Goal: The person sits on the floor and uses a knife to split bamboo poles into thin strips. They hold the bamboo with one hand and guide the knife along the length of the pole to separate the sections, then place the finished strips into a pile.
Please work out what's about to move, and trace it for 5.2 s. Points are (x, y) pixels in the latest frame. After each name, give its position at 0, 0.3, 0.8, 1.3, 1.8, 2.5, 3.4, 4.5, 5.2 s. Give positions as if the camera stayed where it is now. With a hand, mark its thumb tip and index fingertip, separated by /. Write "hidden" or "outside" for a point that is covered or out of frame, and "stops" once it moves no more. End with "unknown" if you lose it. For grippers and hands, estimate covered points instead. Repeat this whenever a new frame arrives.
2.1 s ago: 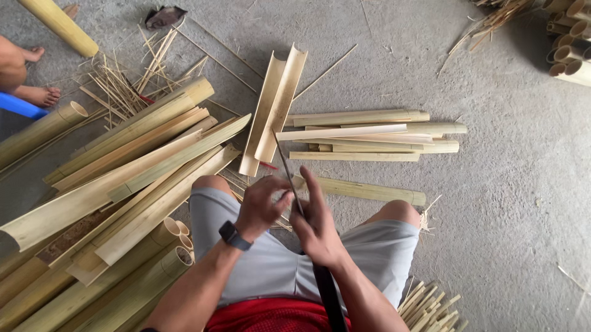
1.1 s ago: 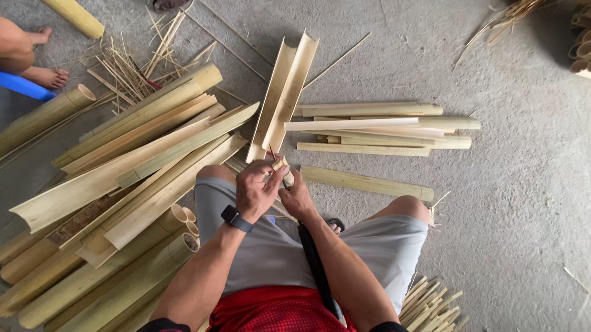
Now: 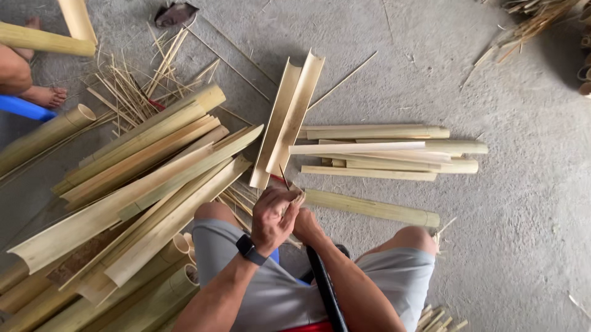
long knife with black handle: (312, 251) (310, 246) (310, 240) (320, 246) (350, 277) (351, 285) (353, 280) (348, 281) (349, 286)
narrow pale bamboo strip: (295, 193) (299, 205) (289, 210) (278, 201) (320, 172) (408, 187) stops
wide half-round bamboo section: (111, 203) (111, 203) (111, 203) (111, 203) (111, 203) (111, 203) (111, 203) (161, 228) (148, 221)
left hand: (298, 206)/(300, 201) (302, 203)/(304, 198) (298, 201)/(297, 197) (274, 217)/(270, 216) (349, 198)/(351, 190) (248, 178)/(259, 177) (82, 252)/(69, 249) (99, 288)/(93, 278) (64, 261)/(64, 267)
right hand: (285, 221)/(288, 219) (279, 212)/(282, 212) (283, 215)/(285, 220) (295, 212)/(298, 217) (335, 241)/(337, 251) (330, 240)/(335, 253) (324, 249)/(329, 258) stops

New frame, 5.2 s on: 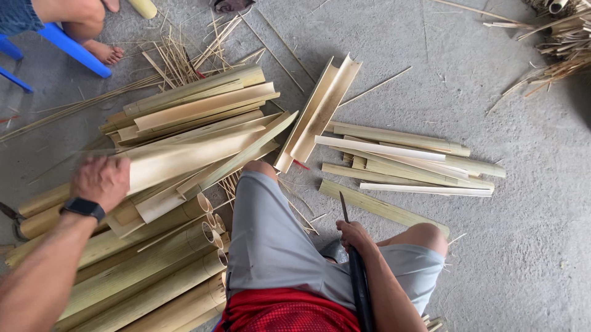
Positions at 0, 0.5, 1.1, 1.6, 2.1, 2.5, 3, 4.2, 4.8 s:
long knife with black handle: (356, 258) (362, 258) (378, 259) (354, 266) (342, 251) (344, 253) (344, 252) (349, 249) (342, 246)
wide half-round bamboo section: (189, 157) (242, 150) (271, 179) (296, 170) (312, 173) (312, 173) (314, 175) (321, 174) (314, 171)
left hand: (120, 168)/(118, 173) (190, 145)/(195, 139) (259, 175)/(260, 149) (297, 191)/(290, 181) (321, 196)/(321, 189) (320, 197)/(322, 188) (322, 197)/(324, 189) (327, 199)/(324, 189) (318, 194)/(316, 184)
right hand: (337, 222)/(337, 231) (366, 205)/(347, 218) (376, 218)/(369, 229) (334, 232)/(337, 194) (329, 223)/(332, 183) (330, 224)/(334, 184) (329, 227)/(332, 190) (335, 225)/(340, 185) (330, 221)/(333, 184)

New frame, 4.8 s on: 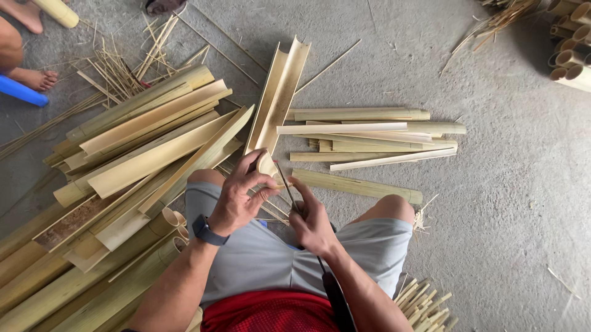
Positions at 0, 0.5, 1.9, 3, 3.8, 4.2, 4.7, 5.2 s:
long knife with black handle: (311, 238) (308, 244) (306, 239) (309, 236) (306, 238) (305, 232) (310, 238) (352, 225)
wide half-round bamboo section: (270, 169) (269, 176) (273, 180) (276, 179) (277, 180) (272, 173) (260, 166) (260, 168)
flat split bamboo slat: hidden hidden hidden hidden hidden hidden (297, 163) (386, 155)
left hand: (277, 191)/(273, 182) (279, 197)/(278, 189) (278, 200)/(278, 192) (278, 197)/(279, 189) (279, 199)/(279, 192) (271, 185)/(269, 178) (274, 173)/(271, 167) (273, 179)/(275, 172)
right hand: (295, 216)/(293, 177) (291, 224)/(294, 176) (293, 224)/(300, 173) (296, 222)/(306, 171) (295, 227)/(306, 173) (286, 203)/(297, 166) (290, 196)/(304, 167) (350, 175)/(349, 157)

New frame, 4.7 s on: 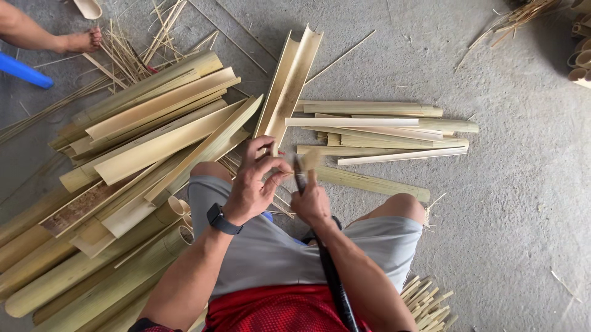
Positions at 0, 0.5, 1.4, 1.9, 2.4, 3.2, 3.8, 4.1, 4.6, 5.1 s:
long knife with black handle: (319, 238) (364, 228) (319, 230) (322, 230) (323, 233) (319, 234) (324, 232) (322, 233) (320, 242) (322, 227)
wide half-round bamboo section: (275, 166) (276, 169) (287, 179) (291, 172) (292, 180) (296, 183) (303, 183) (304, 182) (301, 185) (305, 179)
flat split bamboo slat: (310, 161) (400, 158) stops
left hand: (289, 174)/(287, 168) (288, 180)/(291, 175) (295, 190)/(300, 180) (290, 185)/(293, 180) (297, 193)/(299, 188) (300, 192)/(301, 185) (298, 195)/(303, 190) (298, 191)/(303, 186) (297, 200)/(300, 195) (296, 188)/(300, 181)
right hand: (300, 193)/(316, 164) (365, 178)/(365, 158) (307, 213)/(310, 170) (304, 205)/(303, 170) (309, 217)/(315, 170) (306, 213)/(308, 173) (313, 221)/(322, 170) (311, 221)/(322, 167) (310, 228)/(318, 174) (313, 213)/(322, 165)

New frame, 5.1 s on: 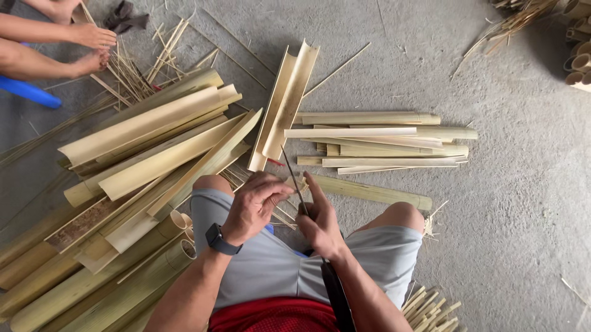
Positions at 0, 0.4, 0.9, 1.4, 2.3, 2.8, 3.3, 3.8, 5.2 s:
long knife with black handle: (313, 232) (309, 235) (309, 241) (309, 243) (304, 246) (303, 249) (303, 256) (304, 243) (306, 258)
wide half-round bamboo section: (293, 185) (293, 184) (292, 188) (292, 192) (288, 197) (288, 197) (289, 202) (293, 191) (292, 200)
left hand: (285, 195)/(288, 188) (285, 197)/(289, 192) (284, 203)/(288, 198) (281, 201)/(281, 194) (277, 207)/(280, 203) (277, 207)/(281, 202) (280, 213)/(283, 207) (276, 202)/(279, 197) (277, 212)/(281, 208)
right hand: (303, 219)/(311, 171) (300, 223)/(314, 169) (299, 234)/(308, 176) (296, 224)/(308, 174) (291, 234)/(308, 181) (291, 236)/(307, 181) (289, 244)/(308, 185) (294, 225)/(312, 176) (292, 244)/(306, 185)

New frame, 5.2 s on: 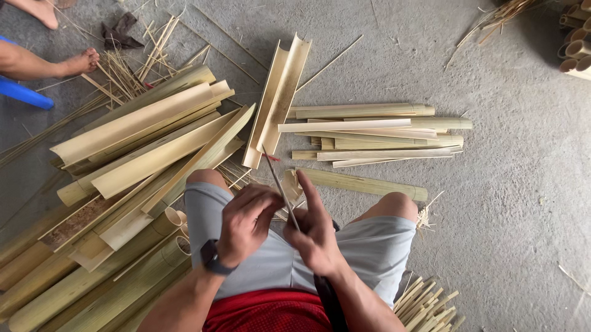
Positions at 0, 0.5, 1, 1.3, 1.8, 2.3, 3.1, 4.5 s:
long knife with black handle: (304, 242) (305, 234) (300, 236) (302, 235) (305, 237) (308, 237) (302, 238) (315, 249)
wide half-round bamboo section: (289, 186) (288, 184) (288, 182) (288, 180) (288, 184) (289, 181) (289, 178) (260, 171)
left hand: (275, 198)/(279, 193) (276, 195)/(277, 190) (276, 198)/(278, 191) (277, 195)/(281, 186) (276, 198)/(280, 193) (280, 194)/(278, 189) (279, 195)/(280, 188) (239, 193)/(229, 190)
right hand: (291, 229)/(302, 172) (292, 223)/(301, 174) (289, 225)/(310, 172) (292, 224)/(309, 170) (292, 227)/(305, 172) (296, 222)/(307, 175) (292, 226)/(312, 173) (296, 200)/(313, 171)

